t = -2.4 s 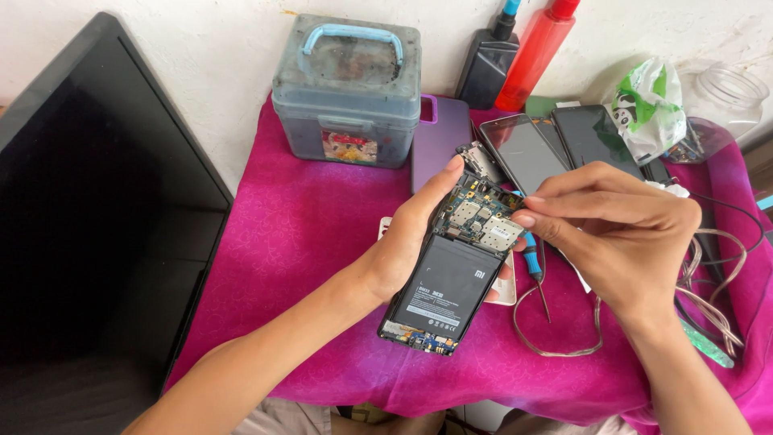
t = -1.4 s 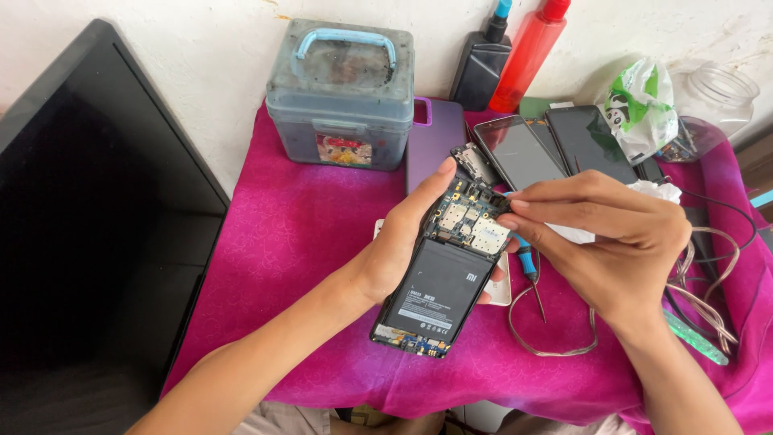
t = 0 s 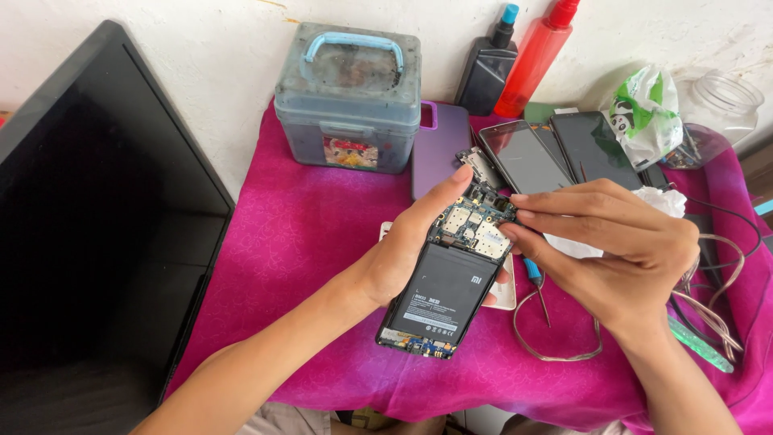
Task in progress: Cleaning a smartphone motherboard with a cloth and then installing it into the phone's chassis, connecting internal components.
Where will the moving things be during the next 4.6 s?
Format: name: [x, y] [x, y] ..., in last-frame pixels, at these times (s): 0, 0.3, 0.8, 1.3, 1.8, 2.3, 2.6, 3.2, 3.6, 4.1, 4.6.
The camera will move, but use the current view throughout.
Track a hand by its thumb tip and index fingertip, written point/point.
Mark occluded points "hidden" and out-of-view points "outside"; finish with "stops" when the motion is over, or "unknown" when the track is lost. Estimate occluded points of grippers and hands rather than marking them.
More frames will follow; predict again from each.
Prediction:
open black smartphone chassis with battery: [447, 273] [448, 269] [450, 279] [450, 290] [449, 293] [450, 287] [447, 284] [445, 302] [449, 285] [455, 283] [455, 286]
smartphone motherboard: [476, 224] [481, 224] [491, 247] [507, 263] [509, 263] [512, 254] [508, 251] [509, 270] [504, 252] [502, 253] [489, 254]
left hand: [463, 167]/[512, 242] [487, 189]/[512, 225] [491, 227]/[518, 218] [496, 272]/[531, 230] [497, 272]/[527, 233] [501, 260]/[522, 228] [498, 252]/[518, 223] [492, 282]/[532, 235] [494, 253]/[521, 225] [496, 241]/[526, 221] [495, 231]/[530, 217]
right hand: [500, 228]/[520, 219] [498, 233]/[522, 224] [513, 248]/[544, 235] [533, 234]/[549, 223] [516, 244]/[529, 226] [532, 232]/[517, 231] [553, 253]/[509, 229] [554, 253]/[556, 234] [535, 269]/[526, 242] [513, 250]/[520, 233] [511, 248]/[509, 229]

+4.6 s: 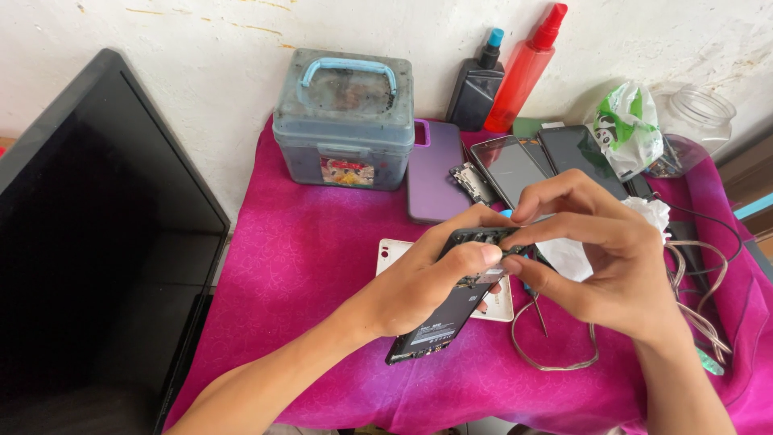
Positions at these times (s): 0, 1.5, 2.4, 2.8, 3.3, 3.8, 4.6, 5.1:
open black smartphone chassis with battery: [457, 301] [467, 269] [469, 275] [465, 275] [471, 276] stops
smartphone motherboard: [488, 268] [490, 230] [495, 240] [488, 241] [491, 242] [494, 245] [490, 242] [489, 240]
left hand: [493, 247]/[525, 232] [482, 220]/[498, 220] [473, 207]/[512, 203] [468, 199]/[509, 210] [485, 221]/[508, 210] [488, 220]/[514, 214] [475, 204]/[508, 213] [481, 212]/[499, 210]
right hand: [508, 263]/[506, 244] [518, 227]/[525, 204] [517, 248]/[532, 223] [511, 248]/[524, 221] [511, 245]/[525, 221] [514, 251]/[527, 224] [509, 247]/[523, 221] [505, 242]/[517, 214]

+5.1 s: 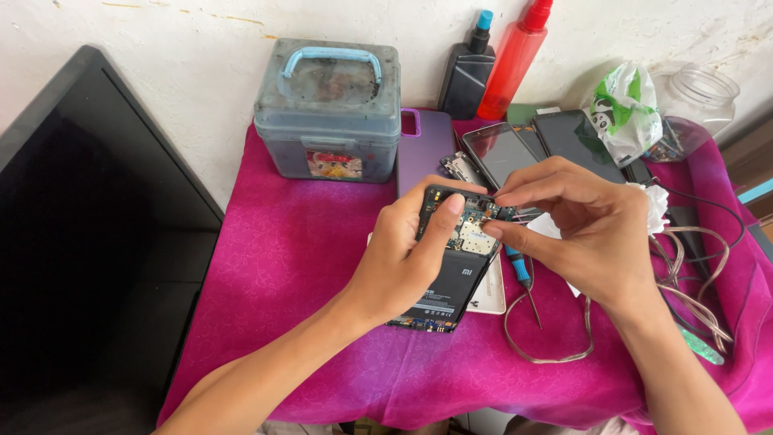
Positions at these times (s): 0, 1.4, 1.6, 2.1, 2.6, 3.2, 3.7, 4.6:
open black smartphone chassis with battery: [455, 266] [467, 269] [456, 268] [462, 268] [457, 270] [451, 267] [446, 278] [450, 280]
left hand: [460, 201]/[482, 199] [472, 221]/[487, 209] [462, 208]/[477, 193] [469, 215]/[498, 200] [462, 210]/[487, 207] [430, 191]/[485, 145] [442, 211]/[502, 167] [470, 218]/[498, 248]
right hand: [490, 231]/[501, 202] [509, 245]/[536, 202] [501, 247]/[522, 191] [511, 230]/[526, 199] [503, 239]/[514, 203] [503, 222]/[515, 180] [480, 243]/[498, 214] [501, 227]/[495, 200]

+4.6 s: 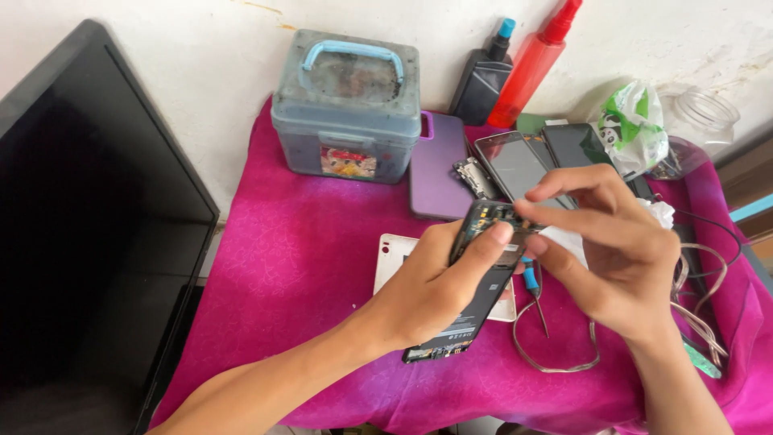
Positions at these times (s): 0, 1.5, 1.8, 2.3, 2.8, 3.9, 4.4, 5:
open black smartphone chassis with battery: [478, 288] [468, 310] [466, 309] [464, 307] stops
smartphone motherboard: [501, 238] [498, 254] stops
left hand: [506, 226]/[526, 257] [495, 221]/[527, 269] [495, 220]/[524, 266] [493, 218]/[522, 261] [491, 218]/[519, 261] [492, 220]/[519, 265] stops
right hand: [528, 236]/[526, 208] [521, 240]/[527, 231] [517, 240]/[528, 232] [522, 237]/[524, 229] [517, 237]/[521, 226] [514, 246]/[515, 238] stops

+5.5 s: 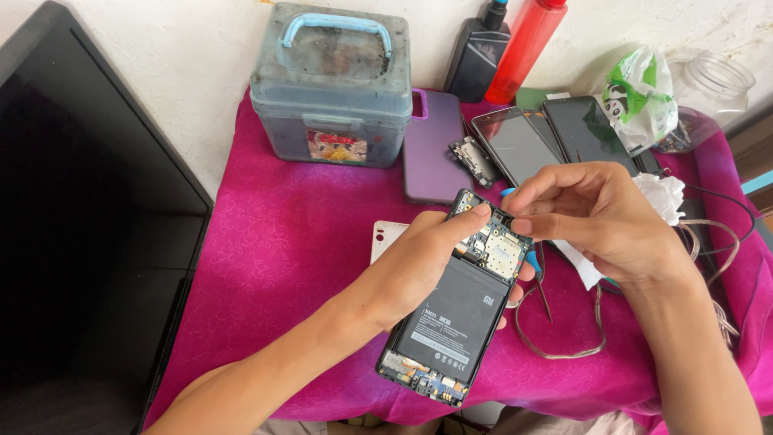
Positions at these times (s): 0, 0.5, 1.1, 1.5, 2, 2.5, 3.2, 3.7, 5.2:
open black smartphone chassis with battery: [459, 298] [459, 298] [457, 298] [456, 298] [481, 276] [492, 272] [464, 277] [463, 279] [466, 271]
smartphone motherboard: [493, 240] [493, 240] [489, 244] [483, 244] [500, 225] [511, 228] [488, 223] [490, 229] [484, 214]
left hand: [492, 204]/[519, 256] [491, 205]/[517, 255] [492, 210]/[516, 256] [488, 208]/[522, 237] [502, 207]/[484, 250] [507, 219]/[520, 188] [458, 175]/[533, 153] [464, 182]/[536, 176] [471, 178]/[449, 237]
right hand: [516, 227]/[513, 211] [516, 230]/[511, 210] [509, 234]/[511, 212] [504, 227]/[534, 193] [527, 208]/[528, 190] [547, 227]/[553, 178] [503, 255]/[536, 188] [501, 241]/[540, 203] [515, 254]/[519, 176]

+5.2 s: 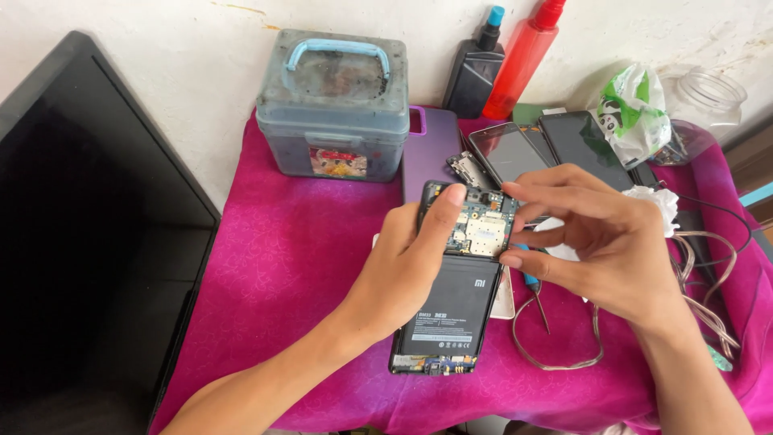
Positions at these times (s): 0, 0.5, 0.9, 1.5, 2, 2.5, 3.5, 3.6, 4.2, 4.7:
open black smartphone chassis with battery: [455, 279] [460, 285] [465, 286] [475, 299] [460, 298] [444, 300] [461, 279] [470, 278] [483, 283] [484, 284]
smartphone motherboard: [473, 225] [480, 237] [485, 243] [498, 259] [488, 256] [472, 249] [463, 220] [471, 222] [482, 231] [481, 235]
left hand: [459, 191]/[440, 247] [490, 216]/[465, 260] [497, 227]/[479, 263] [507, 238]/[466, 281] [470, 221]/[524, 218] [431, 214]/[504, 202] [457, 194]/[456, 183] [468, 197]/[476, 185] [488, 214]/[488, 197] [485, 214]/[485, 200]
right hand: [505, 263]/[507, 188] [511, 262]/[513, 208] [523, 250]/[512, 200] [527, 246]/[520, 215] [521, 237]/[523, 202] [482, 280]/[505, 200] [493, 249]/[504, 260] [497, 246]/[518, 262] [503, 257]/[542, 282] [502, 260]/[539, 286]

